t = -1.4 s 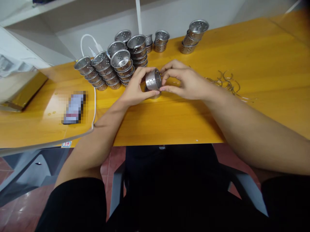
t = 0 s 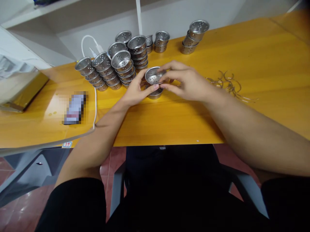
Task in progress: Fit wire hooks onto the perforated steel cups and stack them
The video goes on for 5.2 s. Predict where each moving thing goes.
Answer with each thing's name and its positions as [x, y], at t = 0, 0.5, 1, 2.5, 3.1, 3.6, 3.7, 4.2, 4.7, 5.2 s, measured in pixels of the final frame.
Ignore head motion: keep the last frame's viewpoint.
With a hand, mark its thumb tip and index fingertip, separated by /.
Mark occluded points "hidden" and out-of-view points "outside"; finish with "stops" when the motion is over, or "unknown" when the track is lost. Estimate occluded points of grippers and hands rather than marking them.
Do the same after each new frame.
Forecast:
perforated steel cup: [155, 93] [164, 71] hidden [162, 79] [156, 85] stops
perforated steel cup: [199, 28] [199, 28] [199, 28] [199, 28] [199, 28] [199, 28] [199, 28] [199, 28] [199, 28] [204, 17]
left hand: [155, 91]/[153, 69] [157, 96]/[152, 71] [155, 93]/[151, 66] [152, 90]/[147, 67] [152, 86]/[147, 64] [153, 85]/[149, 67] [153, 85]/[149, 67] [154, 86]/[150, 70] [149, 83]/[141, 64] [153, 88]/[144, 65]
right hand: [159, 87]/[154, 81] [161, 81]/[162, 80] [161, 84]/[151, 74] [169, 80]/[180, 80] [157, 87]/[155, 71] [157, 83]/[155, 71] [156, 83]/[155, 72] [158, 81]/[153, 78] unknown

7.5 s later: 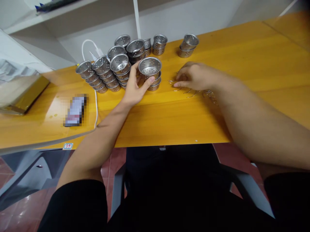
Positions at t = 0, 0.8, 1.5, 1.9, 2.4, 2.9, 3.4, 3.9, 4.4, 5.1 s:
perforated steel cup: [190, 43] [190, 43] [190, 43] [190, 43] [190, 43] [190, 43] [191, 42] [188, 44] [162, 54] [152, 75]
left hand: [148, 81]/[141, 58] [149, 83]/[146, 67] [151, 85]/[149, 71] [153, 84]/[150, 71] [152, 82]/[145, 68] [153, 96]/[147, 82] [153, 96]/[146, 79] [154, 96]/[146, 74] [159, 82]/[141, 51] [162, 87]/[156, 63]
right hand: [173, 85]/[175, 80] [155, 86]/[152, 65] [155, 81]/[152, 68] [157, 76]/[153, 70] [156, 81]/[155, 63] [192, 52]/[202, 31] [186, 55]/[190, 48] [175, 56]/[182, 52] [154, 83]/[164, 78] [160, 89]/[162, 86]

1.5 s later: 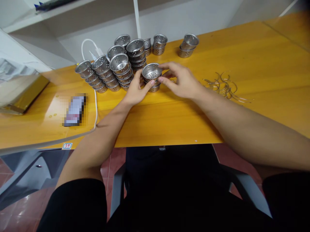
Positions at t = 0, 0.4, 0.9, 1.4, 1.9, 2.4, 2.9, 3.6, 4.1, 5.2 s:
perforated steel cup: [190, 42] [190, 42] [190, 42] [190, 42] [192, 42] [188, 43] [163, 54] [152, 74] [154, 75] [143, 61]
left hand: [151, 85]/[149, 70] [153, 84]/[150, 71] [152, 82]/[145, 68] [153, 96]/[147, 81] [153, 96]/[146, 79] [154, 96]/[146, 74] [159, 82]/[141, 51] [162, 87]/[156, 63] [163, 86]/[156, 64] [144, 78]/[130, 52]
right hand: [155, 81]/[152, 68] [157, 76]/[153, 69] [156, 81]/[155, 63] [192, 52]/[202, 31] [186, 55]/[190, 48] [175, 55]/[182, 51] [154, 83]/[164, 77] [160, 89]/[162, 86] [161, 87]/[164, 84] [158, 83]/[157, 58]

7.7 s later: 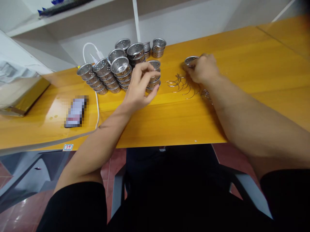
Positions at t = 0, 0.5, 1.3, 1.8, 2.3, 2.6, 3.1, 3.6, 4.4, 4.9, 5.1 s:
perforated steel cup: [152, 87] [152, 83] hidden hidden [153, 87] [153, 87] [157, 87] [150, 96] [152, 96] [155, 88] [152, 86]
perforated steel cup: [154, 82] [152, 79] hidden hidden hidden [154, 82] [157, 82] [151, 91] [152, 90] [155, 83] [152, 81]
perforated steel cup: [155, 77] [151, 74] hidden hidden hidden [155, 76] [158, 76] [152, 85] [151, 85] [154, 76] [153, 73]
perforated steel cup: [154, 67] [150, 66] [152, 64] [152, 64] [152, 64] [152, 64] [158, 66] [152, 77] [151, 80] [153, 70] [152, 67]
perforated steel cup: [191, 63] [194, 57] [152, 82] [154, 85] [145, 76] [144, 73] [142, 69] [145, 66] [147, 70] [152, 61] [150, 60]
left hand: [159, 88]/[159, 76] [155, 98]/[157, 96] [154, 99]/[151, 77] [157, 101]/[152, 79] [150, 92]/[141, 65] unknown
right hand: [182, 66]/[187, 67] [187, 67]/[188, 61] [158, 97]/[159, 91] [159, 95]/[164, 90] [173, 83]/[179, 80] [164, 87]/[165, 67] [157, 93]/[154, 59] [154, 97]/[150, 62] [151, 88]/[144, 65] [156, 80]/[160, 58] [154, 82]/[159, 77]

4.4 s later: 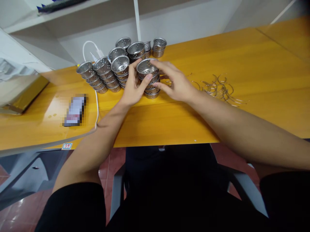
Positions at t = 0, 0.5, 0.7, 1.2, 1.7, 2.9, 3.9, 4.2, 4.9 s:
perforated steel cup: [152, 95] [155, 87] [152, 85] [146, 81] stops
perforated steel cup: [152, 90] [155, 82] [152, 80] [144, 76] stops
perforated steel cup: [151, 84] [154, 75] [153, 72] [143, 72] [142, 69] stops
perforated steel cup: [152, 79] [154, 69] [152, 66] [141, 66] stops
perforated steel cup: [148, 69] [153, 60] [151, 59] [139, 59] stops
perforated steel cup: [147, 46] [147, 46] [147, 46] [147, 46] [147, 46] [166, 48] [187, 59] [188, 55] [155, 81]
perforated steel cup: [148, 53] [148, 53] [148, 53] [148, 53] [148, 53] [162, 56] [183, 69] [185, 64] [185, 64]
left hand: [148, 81]/[143, 57] [153, 82]/[149, 62] [158, 90]/[159, 89] [153, 92]/[155, 91] [155, 96]/[156, 93] [156, 100]/[158, 98] [155, 100]/[157, 96] [155, 99]/[157, 95] [158, 96]/[153, 71]
right hand: [151, 87]/[145, 64] [157, 79]/[161, 57] [154, 82]/[159, 76] [153, 93]/[149, 90] [159, 80]/[158, 74] [167, 59]/[167, 53] [184, 68]/[187, 64] [183, 64]/[187, 63] [157, 95]/[152, 89]

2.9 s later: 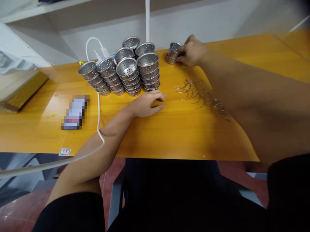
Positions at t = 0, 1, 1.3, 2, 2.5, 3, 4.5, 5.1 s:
perforated steel cup: [175, 50] [198, 64] [200, 60] [165, 89] [165, 88] [165, 89] [167, 103] [168, 104]
perforated steel cup: [171, 58] [196, 76] [200, 73] stops
left hand: [162, 107]/[164, 104] [161, 105]/[163, 101] [161, 105]/[163, 101] [166, 103]/[161, 75] [164, 102]/[163, 79] [165, 104]/[161, 80] [164, 114]/[163, 97] [164, 114]/[166, 97]
right hand: [175, 61]/[175, 55] [193, 73]/[197, 69] [192, 69]/[197, 68] [164, 102]/[159, 94] [166, 101]/[155, 80] [168, 96]/[160, 79] [177, 100]/[179, 96] [174, 94]/[167, 92]

